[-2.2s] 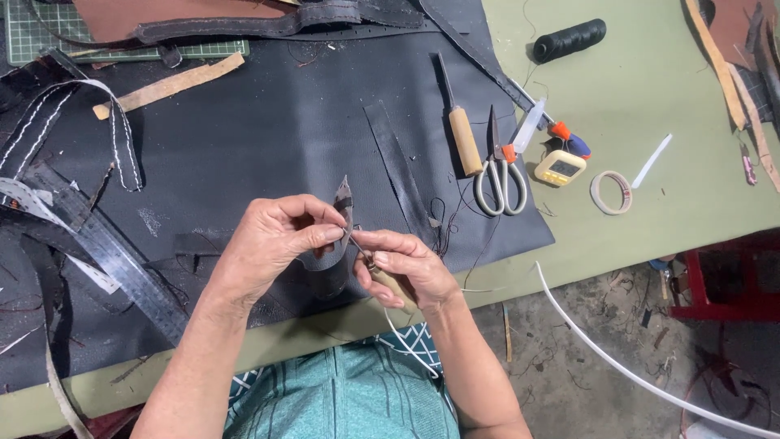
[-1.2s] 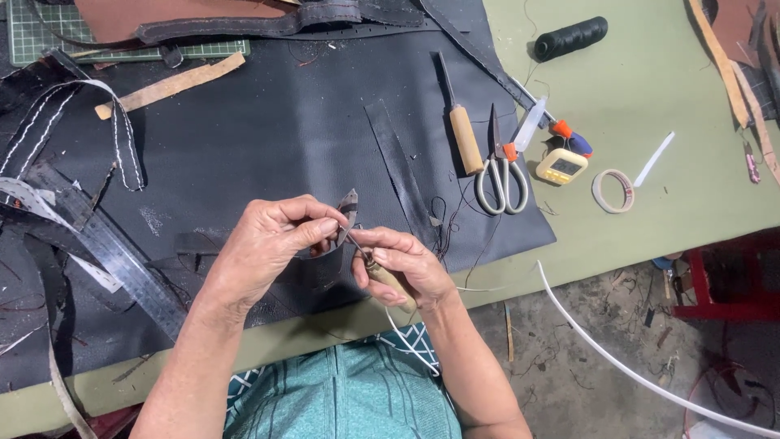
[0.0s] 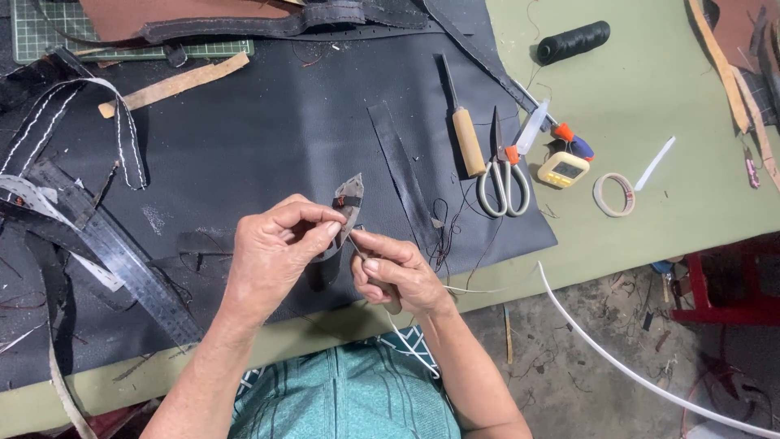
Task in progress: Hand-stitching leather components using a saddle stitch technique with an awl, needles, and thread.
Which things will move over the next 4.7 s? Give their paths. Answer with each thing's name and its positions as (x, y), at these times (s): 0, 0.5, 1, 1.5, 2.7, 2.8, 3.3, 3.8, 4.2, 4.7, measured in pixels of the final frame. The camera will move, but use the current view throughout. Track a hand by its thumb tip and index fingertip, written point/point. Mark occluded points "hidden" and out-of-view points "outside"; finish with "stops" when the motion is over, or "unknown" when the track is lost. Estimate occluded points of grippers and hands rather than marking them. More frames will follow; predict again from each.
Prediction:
black leather strap with pointed tip: (338, 232) (344, 213) (340, 212) (332, 224) (323, 252) (328, 246) (322, 203) (341, 207) (334, 205) (336, 212)
stitching awl with wooden handle: (381, 283) (374, 271) (369, 269) (368, 282) (379, 279) (385, 270) (380, 273) (385, 230) (377, 231) (378, 229)
left hand: (340, 229)/(343, 219) (335, 225)/(342, 211) (327, 219)/(333, 215) (324, 220)/(328, 222) (312, 246)/(317, 245) (320, 246)/(323, 244) (323, 205)/(320, 186) (349, 205)/(344, 195) (328, 185)/(326, 183) (324, 186)/(325, 187)
right hand: (367, 265)/(356, 230) (363, 256)/(348, 221) (360, 257)/(342, 217) (361, 275)/(339, 228) (338, 261)/(341, 254) (346, 252)/(352, 251) (332, 290)/(337, 271) (362, 184)/(372, 189) (360, 182)/(372, 192) (360, 178)/(370, 185)

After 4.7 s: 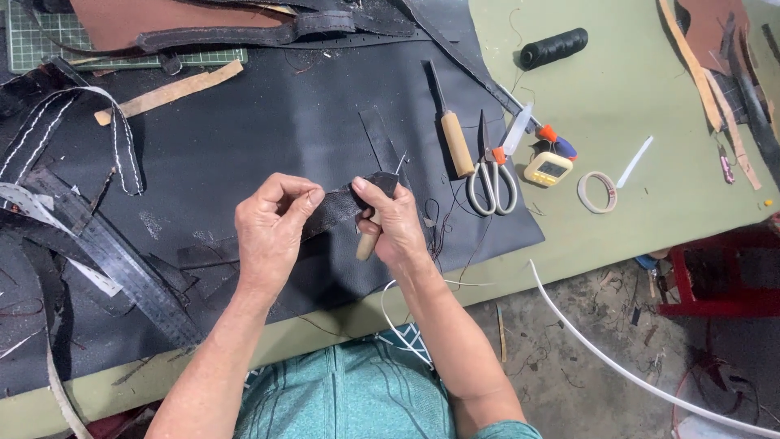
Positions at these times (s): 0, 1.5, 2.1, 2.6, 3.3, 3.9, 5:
black leather strap with pointed tip: (331, 213) (352, 206) (322, 215) (318, 215) (317, 216) (321, 222) (354, 233)
stitching awl with wooden handle: (372, 229) (378, 239) (384, 248) (377, 249) (367, 247) (365, 242) hidden
left hand: (319, 188)/(320, 189) (346, 216)/(349, 199) (326, 197)/(320, 185) (327, 205)/(325, 198) (320, 209)/(316, 200) (321, 210)/(315, 203) (348, 254)/(331, 206)
right hand: (353, 181)/(364, 187) (358, 186)/(367, 199) (383, 202)/(353, 211) (347, 234)/(335, 214) (343, 227)/(327, 209) (344, 226)/(328, 208) (368, 237)/(358, 223)

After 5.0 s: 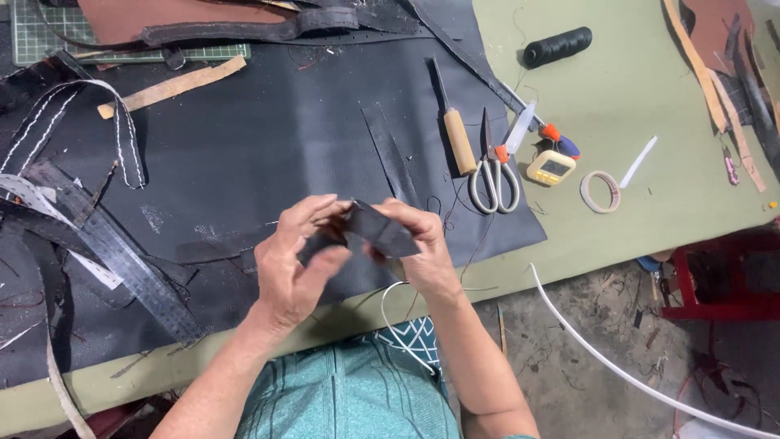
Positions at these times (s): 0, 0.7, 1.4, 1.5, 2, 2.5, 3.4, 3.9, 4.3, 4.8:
black leather strap with pointed tip: (356, 227) (365, 243) (362, 253) (361, 252) (372, 247) (370, 245) (360, 268) (366, 258) (353, 283) (352, 249)
left hand: (349, 247)/(333, 199) (346, 222)/(354, 216) (346, 233)/(352, 229) (345, 236)/(352, 232) (351, 242)/(356, 232) (346, 236)/(352, 241) (347, 252)/(348, 258) (347, 263)/(349, 264) (339, 275)/(339, 281) (327, 252)/(333, 253)
right hand: (370, 232)/(360, 218) (369, 245)/(363, 237) (378, 250)/(364, 234) (379, 249)/(365, 232) (371, 255)/(376, 257) (374, 251)/(383, 258) (380, 261)/(362, 253) (380, 258)/(364, 246) (377, 265)/(358, 261) (379, 243)/(360, 230)

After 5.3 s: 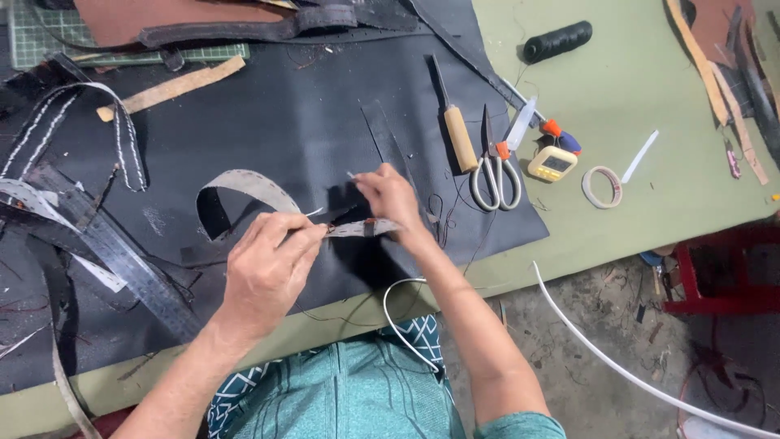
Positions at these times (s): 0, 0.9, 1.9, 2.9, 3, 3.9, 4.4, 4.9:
black leather strap with pointed tip: (292, 213) (334, 199) (339, 242) (346, 247) (346, 246) (338, 248) (333, 244) (330, 231)
left hand: (317, 231)/(325, 230) (312, 210)/(314, 208) (321, 251)/(320, 247) (340, 254)/(338, 235) (340, 249)/(343, 246) (330, 220)/(331, 219) (327, 217)/(325, 213) (323, 208)/(325, 216)
right hand: (358, 186)/(355, 178) (313, 207)/(309, 188) (333, 226)/(325, 188) (355, 217)/(355, 222) (356, 217)/(356, 221) (346, 213)/(344, 220) (364, 195)/(340, 201) (339, 206)/(336, 209)

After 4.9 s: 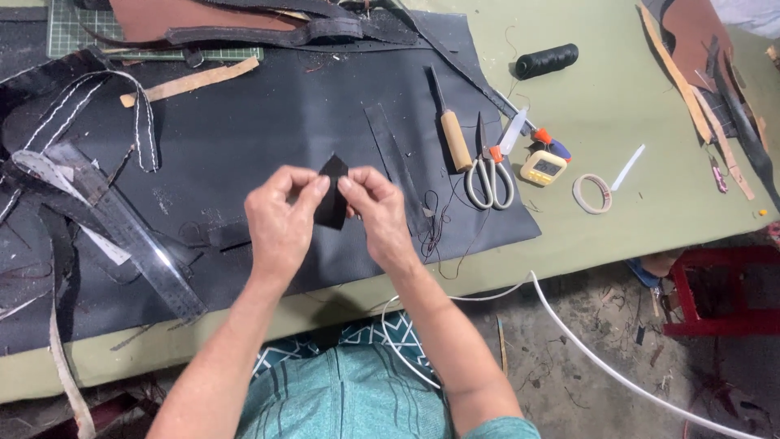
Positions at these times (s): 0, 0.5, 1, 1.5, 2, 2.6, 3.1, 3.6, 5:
black leather strap with pointed tip: (330, 201) (313, 120) (290, 155) (229, 110) (254, 145) (277, 226) (233, 235) (231, 226) hidden
stitching awl with wooden handle: hidden (363, 208) (363, 208) (363, 208) (363, 208) (363, 208) (363, 208) (363, 208) (439, 76)
left hand: (324, 175)/(326, 184) (326, 157)/(321, 161) (301, 135)/(301, 139) (197, 77)/(196, 90) (211, 119)/(219, 124) (312, 203)/(321, 194) (300, 204)/(307, 196) (264, 178)/(263, 180) unknown
right hand: (339, 178)/(337, 183) (325, 42)/(343, 66) (348, 52)/(294, 69) (380, 179)/(372, 189) (343, 173)/(343, 180) (343, 201)/(342, 216) (414, 114)/(411, 128) outside/(487, 8) (400, 94)/(402, 95)

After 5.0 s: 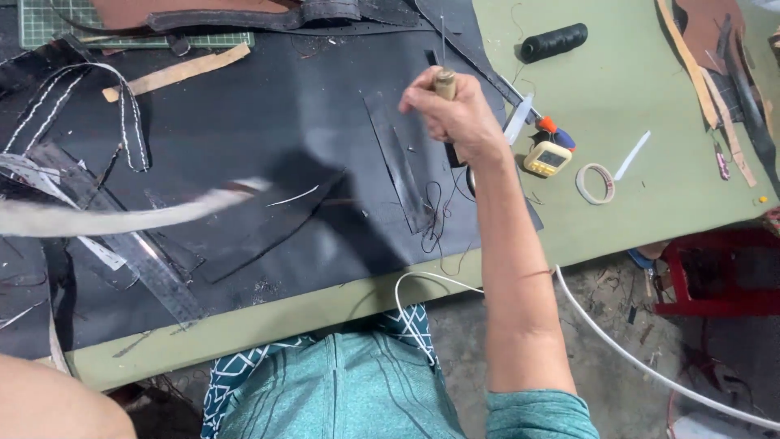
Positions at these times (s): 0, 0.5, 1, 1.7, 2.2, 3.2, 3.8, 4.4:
black leather strap with pointed tip: hidden hidden hidden (247, 225) (278, 244) (315, 270) (314, 269) (310, 266)
stitching awl with wooden handle: (445, 83) (396, 164) hidden hidden hidden (352, 238) (354, 235) (377, 238)
right hand: (402, 97)/(404, 98) (375, 182)/(378, 175) (542, 19)/(542, 27) (478, 43)/(478, 31) (377, 152)/(380, 122) (355, 256)/(338, 222) (356, 254)/(340, 222) (375, 246)/(362, 222)

